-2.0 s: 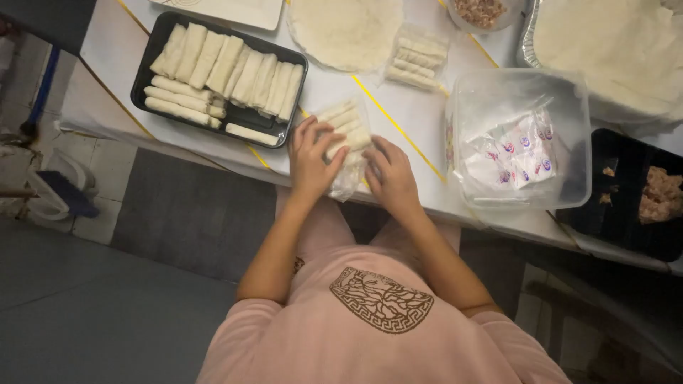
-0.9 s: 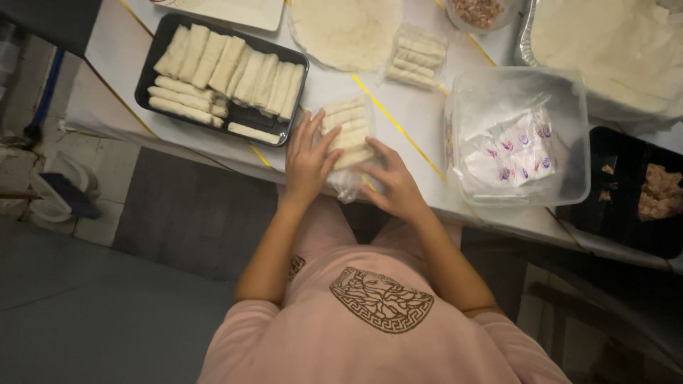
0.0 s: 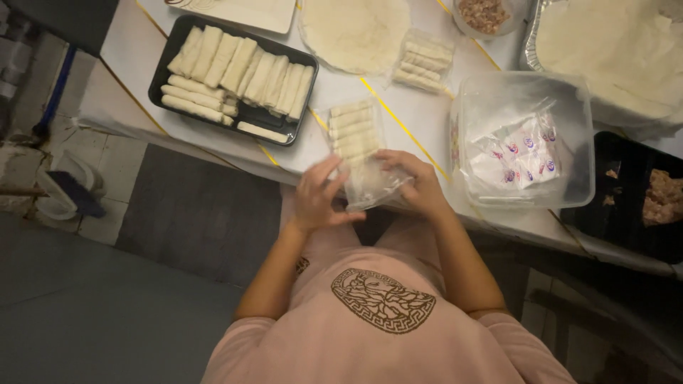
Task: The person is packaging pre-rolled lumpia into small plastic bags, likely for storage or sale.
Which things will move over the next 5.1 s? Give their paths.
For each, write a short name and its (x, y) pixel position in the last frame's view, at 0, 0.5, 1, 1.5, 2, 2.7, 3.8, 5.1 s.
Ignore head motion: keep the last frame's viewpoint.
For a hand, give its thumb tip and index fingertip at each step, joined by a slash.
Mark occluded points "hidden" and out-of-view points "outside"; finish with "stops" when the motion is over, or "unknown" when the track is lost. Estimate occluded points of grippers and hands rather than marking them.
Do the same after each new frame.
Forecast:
clear bag filled with lumpia: (355, 139) (355, 134) (355, 135) (355, 131) (356, 130) (357, 138) (356, 136) (424, 51)
printed pack of plastic bags: (523, 153) (523, 153) (523, 153) (523, 153) (523, 153) (523, 153) (523, 153) (509, 145)
left hand: (367, 215)/(348, 172) (344, 186)/(352, 154) (353, 181)/(346, 121) (342, 172)/(354, 158) (331, 125)/(328, 106) (334, 130)/(333, 113) (358, 166)/(334, 137) (342, 163)/(329, 130)
right hand: (384, 178)/(383, 173) (381, 180)/(366, 154) (353, 180)/(358, 128) (379, 166)/(371, 153) (374, 106)/(376, 109) (361, 114)/(370, 105) (363, 138)/(376, 123) (487, 168)/(506, 135)

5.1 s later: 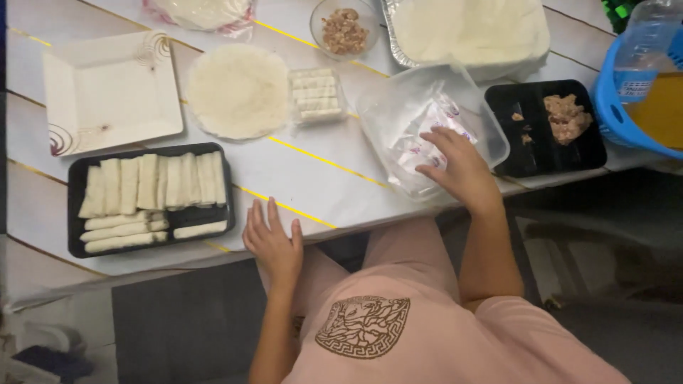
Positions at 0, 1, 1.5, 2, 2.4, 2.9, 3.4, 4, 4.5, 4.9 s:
small clear plastic bag: hidden (343, 169) (331, 211) (369, 191) (489, 31) hidden hidden hidden hidden hidden
printed pack of plastic bags: (427, 144) (437, 136) (447, 142) (447, 142) (447, 142) (437, 146) (443, 148) (437, 143) (439, 145) (437, 122)
left hand: (297, 221)/(271, 200) (286, 181)/(297, 184) (281, 198)/(307, 187) (351, 197)/(348, 188) (385, 131)/(387, 95) (406, 156)/(411, 147) (427, 143)/(426, 129) (425, 152)/(425, 142) (427, 161)/(426, 147) (412, 143)/(411, 140)
right hand: (420, 169)/(420, 136) (440, 146)/(437, 138) (348, 190)/(343, 179) (387, 166)/(378, 165) (450, 117)/(482, 71) (453, 130)/(450, 122) (435, 173)/(434, 169) (435, 168)/(440, 161) (442, 162)/(455, 161) (519, 132)/(531, 142)

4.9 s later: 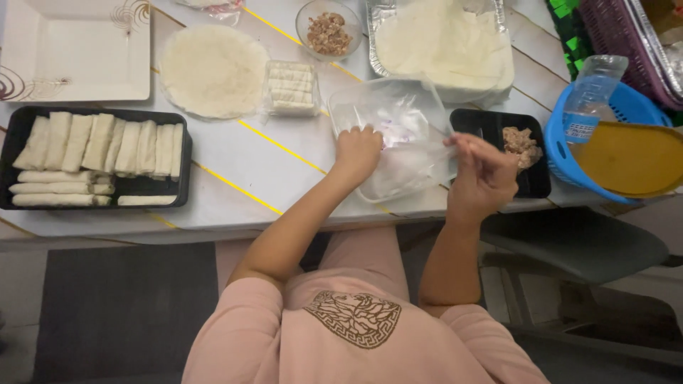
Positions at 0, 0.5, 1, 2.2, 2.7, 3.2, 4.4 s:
small clear plastic bag: (418, 160) (415, 159) (296, 197) (251, 205) (268, 209) (251, 222) (250, 164)
printed pack of plastic bags: (399, 130) (379, 145) stops
left hand: (373, 147)/(373, 144) (394, 199)/(398, 140) (251, 199)/(253, 188) (230, 200)/(213, 177) (268, 219)/(260, 217) (180, 216)/(186, 213) (306, 205)/(288, 185)
right hand: (454, 138)/(463, 148) (458, 121)/(476, 135) (335, 171)/(343, 152) (262, 204)/(259, 198) (267, 186)/(254, 164) (303, 212)/(313, 211) (302, 187)/(315, 180)

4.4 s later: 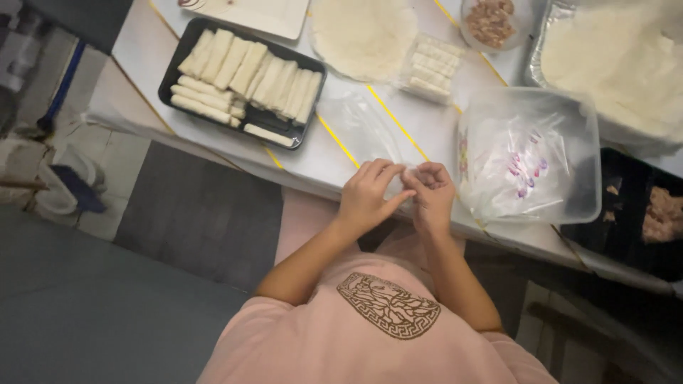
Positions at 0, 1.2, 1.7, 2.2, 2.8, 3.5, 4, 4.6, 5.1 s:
small clear plastic bag: (368, 133) (380, 138) (383, 139) (383, 147) (378, 146) (375, 134) (400, 153) (343, 73) (368, 103)
left hand: (412, 193)/(403, 168) (388, 177)/(386, 175) (375, 172)/(374, 171) (388, 174)/(388, 176) (365, 169)/(375, 172) (369, 175)/(383, 172) (389, 168)/(385, 155) (372, 157)/(383, 133) (369, 156)/(385, 128)
right hand: (404, 172)/(419, 170) (394, 179)/(421, 152) (403, 174)/(441, 148) (404, 174)/(421, 163) (399, 181)/(391, 188) (407, 183)/(397, 175) (421, 192)/(426, 177) (433, 142)/(433, 116) (412, 152)/(406, 119)

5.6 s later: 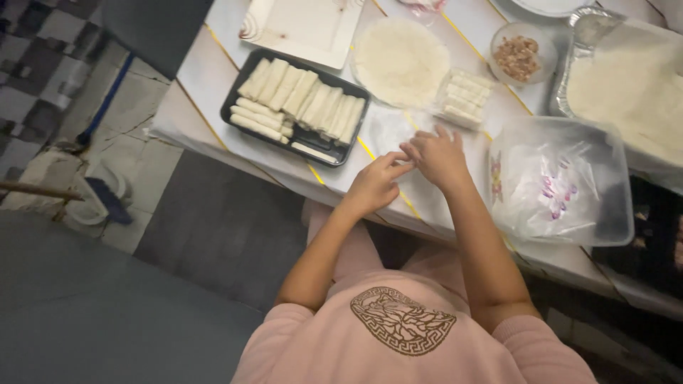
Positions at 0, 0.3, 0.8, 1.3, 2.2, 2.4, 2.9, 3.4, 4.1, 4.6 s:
small clear plastic bag: (400, 144) (406, 143) (401, 141) (404, 148) (401, 145) (404, 150) (439, 116) (443, 112) (440, 127) (456, 127)
single lumpia roll: hidden (319, 103) (314, 103) (420, 194) (412, 190) (411, 189) (433, 131) (433, 133) (418, 160) (428, 163)
left hand: (394, 188)/(415, 168) (387, 187)/(396, 172) (378, 188)/(387, 174) (398, 189)/(415, 162) (393, 184)/(410, 164) (390, 185)/(403, 161) (396, 124)/(426, 95) (402, 112)/(422, 86) (401, 124)/(422, 103) (413, 130)/(440, 112)
right hand: (402, 146)/(409, 145) (330, 110)/(322, 106) (319, 100)/(315, 98) (414, 196)/(422, 189) (415, 171)/(410, 172) (424, 172)/(415, 168) (480, 115)/(461, 104) (494, 103)/(464, 96) (498, 116)/(472, 104) (509, 102)/(510, 89)

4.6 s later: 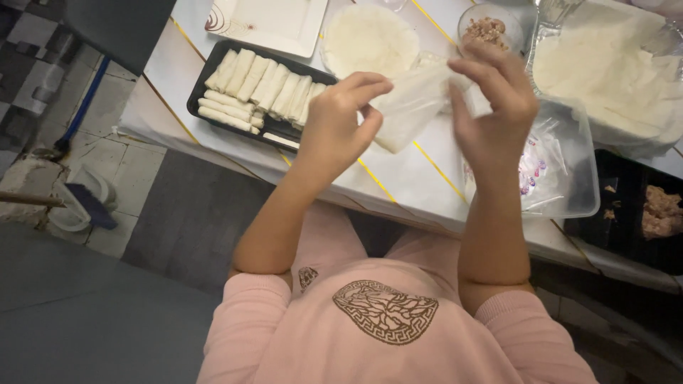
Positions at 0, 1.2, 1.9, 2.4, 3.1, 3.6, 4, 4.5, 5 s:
small clear plastic bag: (408, 105) (397, 135) (396, 148) (389, 141) (398, 148) (396, 147) stops
single lumpia roll: (384, 142) (380, 107) (385, 126) (383, 123) (377, 121) stops
left hand: (369, 110)/(393, 91) (373, 87)/(378, 70) (406, 177)/(406, 174) (404, 172)/(404, 171) (358, 112)/(362, 95) (369, 114)/(372, 105) (360, 111)/(359, 108) (362, 91)/(367, 79) (359, 124)/(363, 114)
right hand: (456, 77)/(453, 63) (412, 158)/(419, 138) (418, 189)/(421, 185) (407, 170)/(401, 165) (394, 143)/(386, 123) (373, 138)/(368, 128) (375, 121)/(375, 122) (380, 132)/(376, 132) (381, 141)/(381, 138)

